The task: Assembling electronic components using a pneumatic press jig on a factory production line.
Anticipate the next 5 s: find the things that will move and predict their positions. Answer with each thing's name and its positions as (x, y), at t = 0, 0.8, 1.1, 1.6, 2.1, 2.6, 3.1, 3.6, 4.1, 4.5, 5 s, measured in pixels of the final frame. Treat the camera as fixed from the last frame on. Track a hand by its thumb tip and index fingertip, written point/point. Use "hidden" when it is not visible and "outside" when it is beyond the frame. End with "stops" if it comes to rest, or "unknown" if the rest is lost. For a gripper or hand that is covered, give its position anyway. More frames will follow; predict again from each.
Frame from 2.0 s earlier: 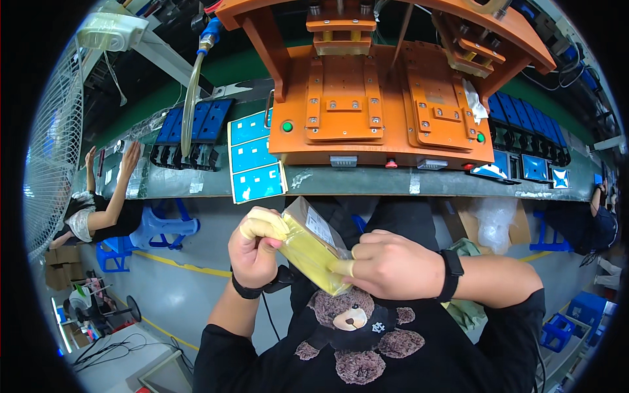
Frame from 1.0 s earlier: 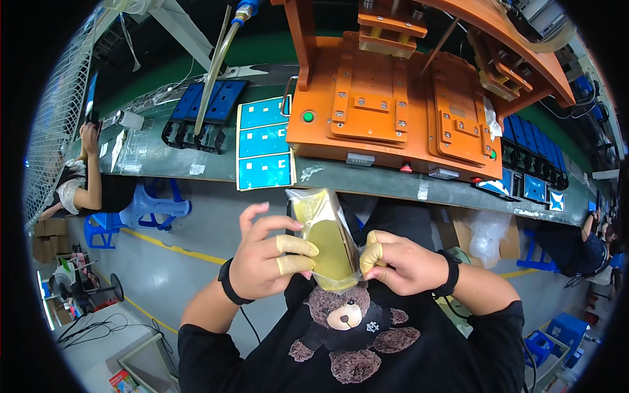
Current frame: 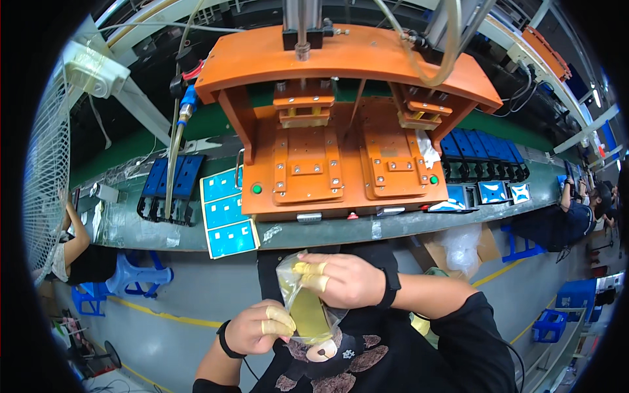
clear plastic bag: (305, 293) (299, 291) (305, 292) (317, 295) (304, 282) (287, 267) (300, 258) (353, 256) (372, 272) (371, 278) (385, 288)
thick stack of yellow-backed film sheets: (309, 309) (293, 301) (304, 309) (314, 301) (308, 287) (293, 278) (300, 271) (375, 277) (380, 278) (369, 279) (371, 280)
brown cardboard cover sheet: hidden hidden hidden hidden hidden hidden (331, 265) (350, 261) (372, 270) (367, 277) (370, 276)
left hand: (276, 328)/(289, 333) (278, 282)/(271, 271) (288, 281)/(286, 276) (284, 286)/(275, 273) (304, 339)/(299, 326) (285, 333)/(289, 325) (283, 325)/(286, 326) (367, 316)/(376, 313) (401, 316)/(405, 316) (398, 323)/(403, 324) (391, 304)/(396, 294)
right hand: (315, 284)/(306, 278) (317, 288)/(320, 283) (301, 290)/(307, 272) (330, 262)/(332, 260) (322, 245)/(323, 238) (309, 327)/(306, 314) (319, 332)/(318, 314) (367, 277)/(381, 253) (400, 285)/(392, 284) (396, 283)/(388, 291) (397, 292)/(398, 283)

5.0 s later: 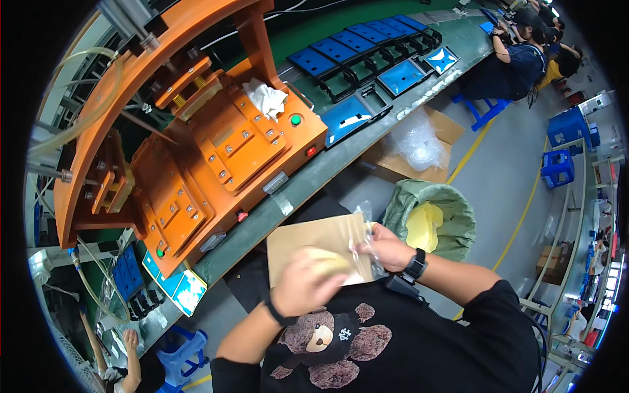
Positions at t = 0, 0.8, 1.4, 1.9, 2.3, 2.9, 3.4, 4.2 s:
clear plastic bag: (349, 241) (319, 230) (380, 214) (415, 136) (415, 136) (415, 136) hidden hidden
thick stack of yellow-backed film sheets: (319, 251) (398, 231) (479, 262) (483, 239) (378, 270) (328, 253) (321, 258) (298, 281)
brown cardboard cover sheet: (316, 248) (399, 241) (481, 272) (478, 247) (378, 272) (332, 259) (412, 197) hidden
left hand: (336, 276)/(334, 265) (305, 205)/(314, 217) (374, 184)/(376, 193) (431, 197)/(420, 204) (299, 201)/(347, 218) (296, 269)/(286, 235) (286, 268)/(279, 240) (263, 298)/(250, 263)
right hand: (351, 248)/(352, 234) (434, 247)/(434, 218) (492, 291)/(493, 279) (489, 277)/(497, 262) (442, 292)/(444, 293) (370, 245)/(370, 208) (442, 206)/(431, 198) (352, 224)/(338, 196)

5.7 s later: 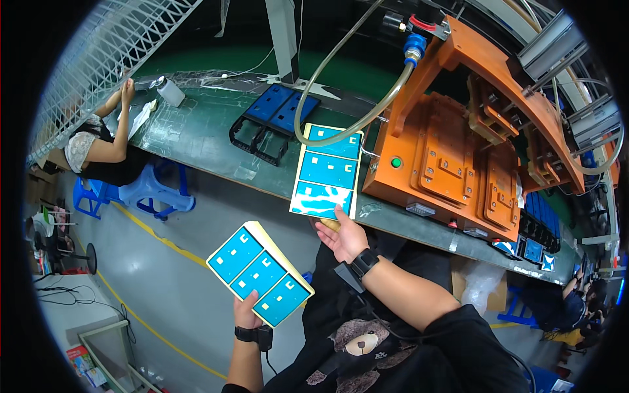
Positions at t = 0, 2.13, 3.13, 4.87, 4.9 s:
thick stack of yellow-backed film sheets: (260, 275) (333, 230) (335, 174) (300, 138) (305, 138)
single yellow backing sheet with blue films: (327, 172) (339, 228) (337, 167) (298, 130) (302, 130)
blue adhesive film: (322, 200) (340, 270) (321, 205) (269, 159) (272, 160)
blue adhesive film: (328, 170) (334, 230) (331, 167) (279, 128) (283, 128)
left hand: (256, 292)/(250, 276) (310, 246)/(308, 220) (269, 162)/(244, 122) (262, 190)/(244, 150) (261, 191)/(247, 153)
right hand: (337, 205)/(329, 213) (350, 245)/(359, 213) (338, 204)/(352, 194) (502, 279)/(492, 275) (520, 259)/(513, 258)

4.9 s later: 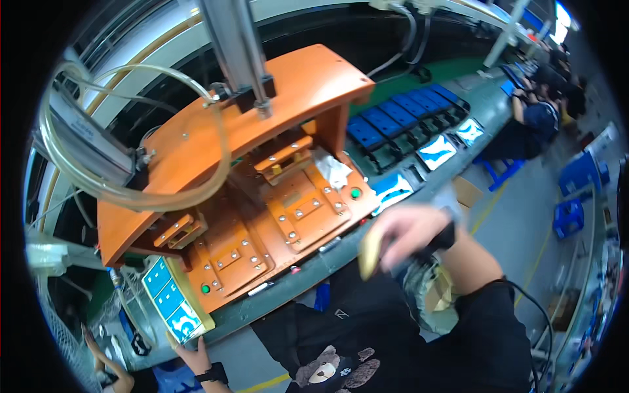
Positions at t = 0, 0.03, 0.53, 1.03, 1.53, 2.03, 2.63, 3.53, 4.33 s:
blue adhesive film: (184, 321) (184, 321) (184, 320) (188, 326) (157, 332) (237, 344) (224, 227) stops
left hand: (201, 339)/(170, 328) (200, 341)/(171, 330) (212, 321)/(195, 312) (221, 330)/(211, 321) (151, 339)/(153, 338) (214, 319)/(213, 313) (198, 201)/(190, 187) (199, 246)/(195, 231) (221, 316)/(207, 302)
right hand: (372, 289)/(362, 289) (386, 241)/(379, 244) (289, 339)/(290, 338) (223, 319)/(224, 320) (223, 322)/(224, 324) (276, 331)/(273, 328) (324, 308)/(317, 298) (409, 173)/(402, 172) (430, 115)/(417, 124)

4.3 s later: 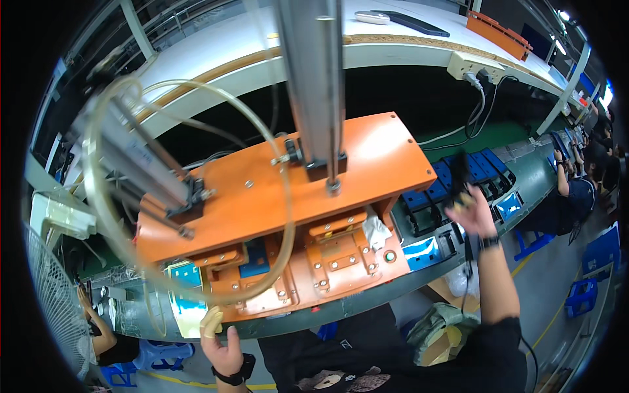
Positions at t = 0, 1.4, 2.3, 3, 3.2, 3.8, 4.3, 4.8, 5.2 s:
blue adhesive film: (255, 259) hidden hidden hidden hidden hidden hidden (405, 305) hidden
black plastic frame: (460, 182) (251, 280) (246, 281) (246, 281) (246, 281) (246, 281) (246, 281) (420, 312) (454, 179)
black plastic frame: hidden hidden hidden hidden (178, 263) (161, 311) (158, 306) stops
left hand: (230, 331)/(221, 316) (251, 303)/(247, 270) (194, 226)/(190, 216) (197, 235)/(181, 218) (185, 294)/(161, 275) (175, 329)/(154, 325) (214, 341)/(205, 333) (209, 309)/(198, 297) (214, 307)/(203, 295)
right hand: (469, 186)/(455, 190) (330, 373)/(312, 348) (265, 374)/(250, 346) (245, 365)/(235, 347) (248, 369)/(246, 360) (220, 324)/(226, 324) (269, 313)/(262, 304) (492, 291)/(484, 285) (467, 171)/(459, 173)

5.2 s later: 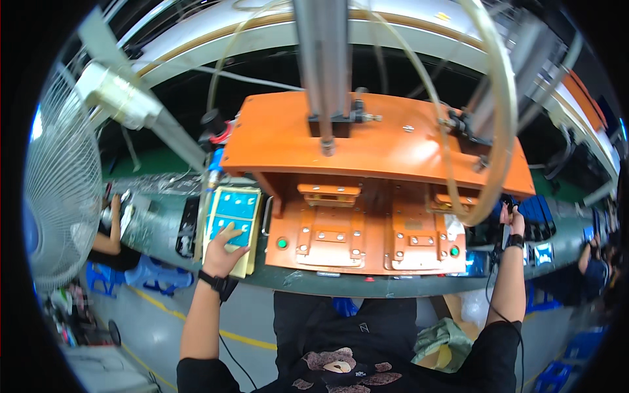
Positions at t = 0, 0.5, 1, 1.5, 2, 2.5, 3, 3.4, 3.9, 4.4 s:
blue adhesive film: (231, 231) (230, 231) (235, 230) (174, 271) (333, 250) (329, 200) (333, 211) stops
black plastic frame: (507, 208) (496, 211) (479, 214) stops
black plastic frame: hidden hidden hidden hidden hidden (533, 176) (533, 176) (524, 174) (545, 196) (404, 290)
left hand: (250, 248)/(243, 232) (244, 250)/(241, 242) (235, 224)/(234, 227) (158, 262)/(161, 266) (316, 204)/(315, 192) (289, 144)/(304, 136) (218, 242)/(230, 235) (257, 231)/(256, 218) (260, 251)/(258, 234) (351, 356)/(364, 325)
right hand: (519, 206)/(512, 205) (504, 194)/(502, 210) (254, 312)/(243, 282) (256, 316)/(249, 297) (330, 343)/(328, 329) (365, 339)/(368, 320) (528, 222)/(528, 219) (521, 187)/(533, 178) (546, 200)/(540, 202) (403, 350)/(377, 312)

